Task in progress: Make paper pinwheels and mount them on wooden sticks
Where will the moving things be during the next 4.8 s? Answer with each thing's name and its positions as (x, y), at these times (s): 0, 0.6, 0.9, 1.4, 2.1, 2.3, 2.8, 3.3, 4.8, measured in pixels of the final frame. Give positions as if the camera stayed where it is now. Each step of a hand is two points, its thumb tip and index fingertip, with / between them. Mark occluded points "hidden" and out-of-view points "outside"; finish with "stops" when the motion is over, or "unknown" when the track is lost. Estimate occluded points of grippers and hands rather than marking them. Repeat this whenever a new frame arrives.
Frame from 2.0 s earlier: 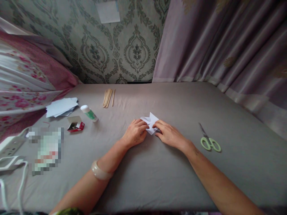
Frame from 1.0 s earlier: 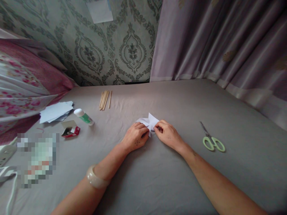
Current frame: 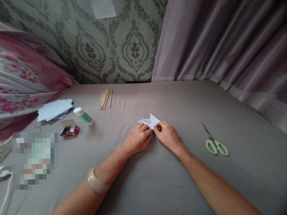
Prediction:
green and white glue stick: (84, 116) (84, 116) (84, 116) (84, 116) (84, 116) (84, 116) (84, 116) (84, 116) (109, 108)
left hand: (152, 135)/(153, 134) (152, 135)/(153, 134) (152, 136)/(153, 133) (152, 135)/(153, 133) (152, 135)/(152, 135) (150, 133)/(149, 135) (150, 133)/(149, 136) (152, 137)/(149, 139) (118, 111)/(113, 111)
right hand: (156, 127)/(156, 129) (156, 127)/(155, 129) (155, 126)/(155, 128) (155, 127)/(153, 127) (156, 129)/(152, 128) (155, 128)/(153, 131) (155, 127)/(152, 129) (164, 125)/(158, 124) (157, 126)/(154, 122)

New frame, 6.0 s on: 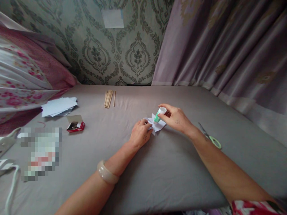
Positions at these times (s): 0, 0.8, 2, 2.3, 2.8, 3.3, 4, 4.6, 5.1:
green and white glue stick: (159, 115) (155, 117) (168, 108) (172, 106) (147, 117) (95, 108) (95, 114) stops
left hand: (151, 130)/(153, 127) (151, 130)/(152, 128) (151, 130)/(152, 129) (151, 129)/(152, 127) (147, 115)/(146, 115) (99, 107)/(96, 109) (99, 112)/(93, 113) (102, 120)/(94, 123) (116, 130)/(107, 136)
right hand: (159, 115)/(158, 108) (154, 117)/(150, 110) (157, 120)/(146, 118) (175, 103)/(175, 102) (155, 117)/(152, 119) (166, 118)/(166, 119) (163, 123)/(162, 124) (160, 131)/(157, 128) (157, 130)/(156, 131)

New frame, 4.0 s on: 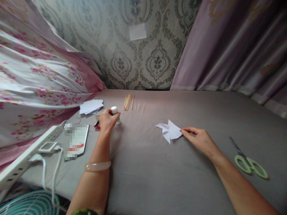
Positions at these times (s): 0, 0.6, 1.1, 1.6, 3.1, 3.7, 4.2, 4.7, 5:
white paper pinwheel: (170, 131) (171, 130) (171, 130) (170, 133) (169, 132) (169, 132) (168, 132) (174, 136) (175, 134)
left hand: (119, 113)/(115, 114) (121, 120)/(115, 123) (133, 131)/(125, 136) (166, 136)/(167, 139) (167, 139)/(168, 141) (164, 134)/(166, 135) (156, 125)/(158, 124) (160, 128)/(162, 129) (170, 142)/(172, 140)
right hand: (182, 131)/(180, 132) (177, 139)/(174, 136) (174, 137)/(172, 138) (171, 139)/(169, 140) (171, 138)/(167, 136) (173, 139)/(167, 137) (173, 136)/(168, 139) (188, 132)/(182, 129) (185, 134)/(181, 135)

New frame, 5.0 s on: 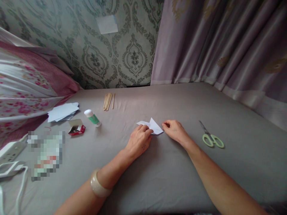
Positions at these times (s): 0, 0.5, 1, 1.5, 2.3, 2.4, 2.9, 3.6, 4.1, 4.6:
left hand: (150, 135)/(153, 133) (138, 126)/(142, 124) (151, 136)/(149, 134) (146, 132)/(146, 133) (146, 132)/(146, 134) (146, 132)/(147, 134) (147, 132)/(146, 134) (146, 133)/(150, 130) stops
right hand: (164, 125)/(161, 127) (153, 133)/(151, 135) (157, 130)/(152, 128) (154, 131)/(152, 132) (153, 131)/(152, 134) (153, 131)/(153, 134) (153, 128)/(152, 130) (153, 127)/(153, 129) (153, 128)/(153, 129) (155, 127)/(151, 126)

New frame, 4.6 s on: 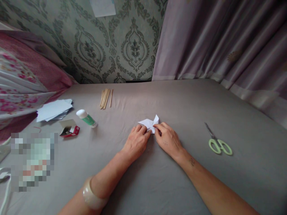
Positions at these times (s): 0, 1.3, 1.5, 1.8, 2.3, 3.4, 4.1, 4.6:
white paper pinwheel: (150, 125) (149, 125) (148, 126) (148, 129) (149, 129) (150, 134) (150, 134) (151, 130)
green and white glue stick: (87, 119) (87, 119) (87, 119) (87, 119) (87, 119) (87, 116) (138, 123) (168, 112)
left hand: (148, 136)/(151, 132) (148, 136)/(150, 134) (147, 135)/(150, 134) (141, 128)/(145, 127) (140, 127)/(145, 126) (97, 115)/(93, 117) (148, 124)/(145, 120) (145, 129)/(147, 128)
right hand: (157, 129)/(153, 128) (156, 130)/(150, 130) (155, 129)/(150, 130) (155, 128)/(150, 129) (158, 126)/(151, 126) (163, 121)/(157, 120) (145, 130)/(145, 123) (174, 111)/(175, 107)

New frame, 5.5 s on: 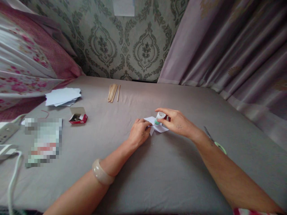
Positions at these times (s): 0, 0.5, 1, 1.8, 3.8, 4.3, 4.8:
green and white glue stick: (159, 118) (155, 118) (157, 118) (161, 120) (92, 108) stops
left hand: (150, 127)/(153, 126) (150, 128)/(153, 127) (149, 128)/(152, 127) (149, 127)/(152, 127) (97, 108)/(94, 110) (99, 112)/(92, 115) unknown
right hand: (159, 120)/(153, 112) (155, 120)/(146, 114) (158, 119)/(150, 113) (156, 123)/(159, 118) (166, 122)/(164, 124) (161, 129)/(159, 128) (159, 129)/(157, 130)

